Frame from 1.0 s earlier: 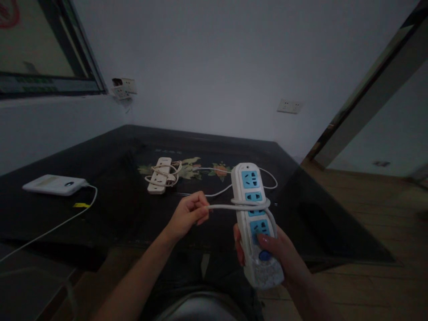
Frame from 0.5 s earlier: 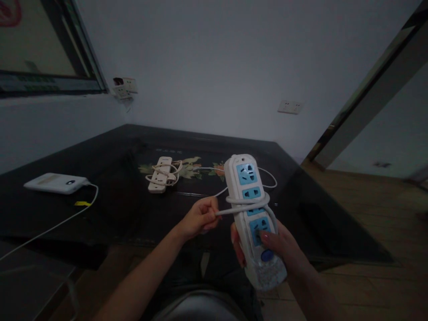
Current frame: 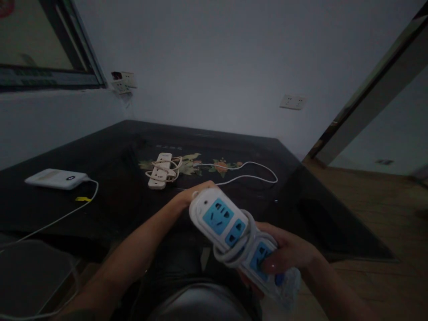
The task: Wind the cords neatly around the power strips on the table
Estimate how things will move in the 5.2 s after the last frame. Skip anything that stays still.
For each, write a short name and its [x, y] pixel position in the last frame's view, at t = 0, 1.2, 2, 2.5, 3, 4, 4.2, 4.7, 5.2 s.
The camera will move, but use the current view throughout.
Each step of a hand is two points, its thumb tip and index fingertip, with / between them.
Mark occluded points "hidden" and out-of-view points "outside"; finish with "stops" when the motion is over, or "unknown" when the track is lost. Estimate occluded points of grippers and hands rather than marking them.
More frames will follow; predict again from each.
white power strip with blue sockets and grey cord: [243, 244] [242, 209] [268, 220] [292, 224] [248, 264] [251, 199] [260, 202] [234, 252] [236, 206]
left hand: [220, 210]/[214, 205] [230, 207]/[227, 221] [224, 223]/[217, 228] [204, 193]/[197, 203] [225, 205]/[216, 206] [231, 213]/[227, 226] [223, 218]/[215, 230] [231, 225]/[225, 223] [236, 202]/[235, 202]
right hand: [266, 274]/[230, 244] [240, 212]/[235, 209] [280, 227]/[251, 219] unknown

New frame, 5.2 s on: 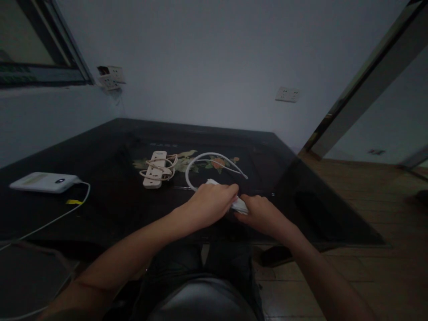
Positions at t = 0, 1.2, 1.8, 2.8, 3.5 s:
white power strip with blue sockets and grey cord: [234, 202] [245, 193] [263, 216] [244, 237] [237, 196]
left hand: [233, 197]/[232, 198] [237, 210]/[236, 222] [233, 222]/[229, 232] [229, 218]/[226, 215] [234, 199]/[237, 200]
right hand: [238, 213]/[240, 206] [247, 201]/[242, 197] [268, 220]/[258, 214] [261, 258]/[246, 244] [240, 206]/[242, 204]

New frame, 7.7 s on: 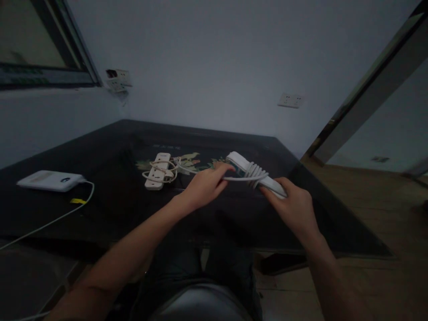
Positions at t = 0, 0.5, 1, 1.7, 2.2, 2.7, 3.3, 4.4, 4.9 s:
white power strip with blue sockets and grey cord: [257, 177] [247, 184] [295, 169] [273, 151] [248, 183] [261, 151] [244, 168] [243, 180] [250, 188]
left hand: [225, 181]/[233, 171] [182, 155]/[181, 154] [188, 178]/[186, 186] [252, 138]/[246, 153] [218, 114]/[216, 129] [240, 194]/[248, 189] [239, 186]/[227, 198] [232, 199]/[227, 209] [228, 203]/[222, 216]
right hand: [262, 187]/[267, 187] [254, 193]/[257, 194] [305, 177]/[300, 179] [277, 166]/[277, 167] [260, 196]/[260, 190] [268, 162]/[267, 161] [254, 180]/[252, 179] [251, 194]/[248, 185] [267, 195]/[252, 193]

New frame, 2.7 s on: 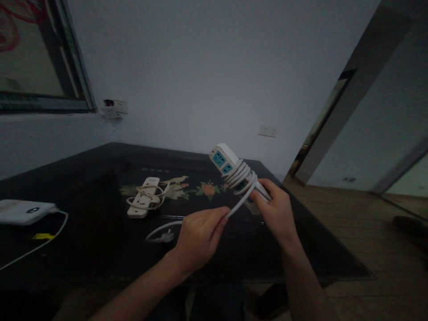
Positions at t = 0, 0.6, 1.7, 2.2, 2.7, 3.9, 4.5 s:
white power strip with blue sockets and grey cord: [241, 179] [228, 195] [227, 205] [233, 213] [234, 269] [227, 203] [225, 217]
left hand: [224, 219]/[231, 214] [224, 211]/[213, 224] [216, 225]/[212, 235] [214, 229]/[209, 244] [223, 222]/[211, 220] [223, 228]/[225, 240] [226, 247]/[217, 258]
right hand: [248, 189]/[248, 187] [237, 205]/[235, 204] [234, 218]/[233, 210] [247, 219]/[236, 218] [248, 279]/[230, 258] [237, 208]/[233, 208] [242, 217]/[232, 216]

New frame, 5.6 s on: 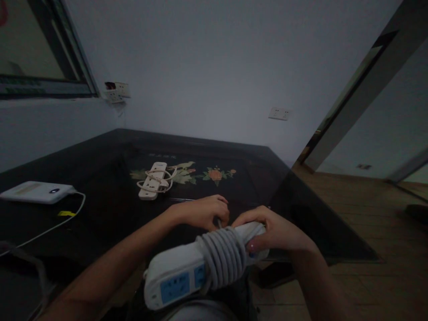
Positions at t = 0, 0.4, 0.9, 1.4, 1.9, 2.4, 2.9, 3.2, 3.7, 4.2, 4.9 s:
white power strip with blue sockets and grey cord: [221, 258] [222, 246] [226, 201] [224, 210] [219, 211] [219, 207] [218, 207] [217, 206] [218, 203] stops
left hand: [228, 235]/[226, 230] [220, 216]/[223, 220] [237, 204]/[230, 196] [228, 225]/[228, 198] [225, 218]/[231, 199] [220, 220]/[223, 197] [208, 220]/[213, 198] [205, 219]/[215, 195] [205, 216]/[216, 194] [202, 217]/[207, 195] [217, 222]/[215, 199]
right hand: [242, 253]/[231, 239] [229, 237]/[231, 227] [233, 202]/[233, 195] [230, 204]/[228, 196] [233, 187]/[232, 189] [226, 204]/[224, 199] [227, 204]/[224, 198] [223, 207]/[221, 202] [219, 197]/[225, 196] [223, 191]/[217, 196] [215, 193]/[216, 199]

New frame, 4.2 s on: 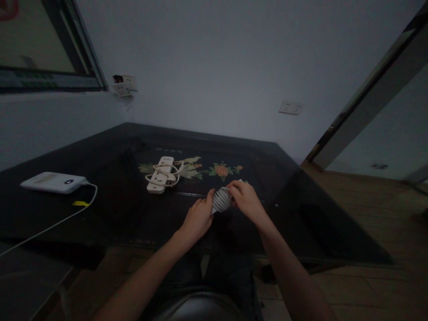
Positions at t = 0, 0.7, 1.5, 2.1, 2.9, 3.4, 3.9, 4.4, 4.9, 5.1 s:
white power strip with blue sockets and grey cord: [223, 199] [225, 199] [227, 207] [231, 217] [227, 202] [227, 205] [226, 207] [226, 207] [227, 204] [226, 202]
left hand: [209, 212]/[214, 191] [224, 218]/[222, 196] [226, 222]/[226, 208] [225, 228]/[229, 220] [228, 216]/[223, 200] [228, 223]/[223, 195] [227, 224]/[221, 195] [229, 224]/[218, 196] [232, 222]/[220, 193] [232, 219]/[220, 190]
right hand: [231, 187]/[225, 192] [223, 190]/[224, 195] [227, 181]/[233, 185] [229, 193]/[237, 195] [234, 186]/[231, 183] [233, 185]/[229, 183] [233, 188]/[228, 182] [231, 189]/[227, 184] [237, 190]/[233, 185] [237, 192]/[233, 185]

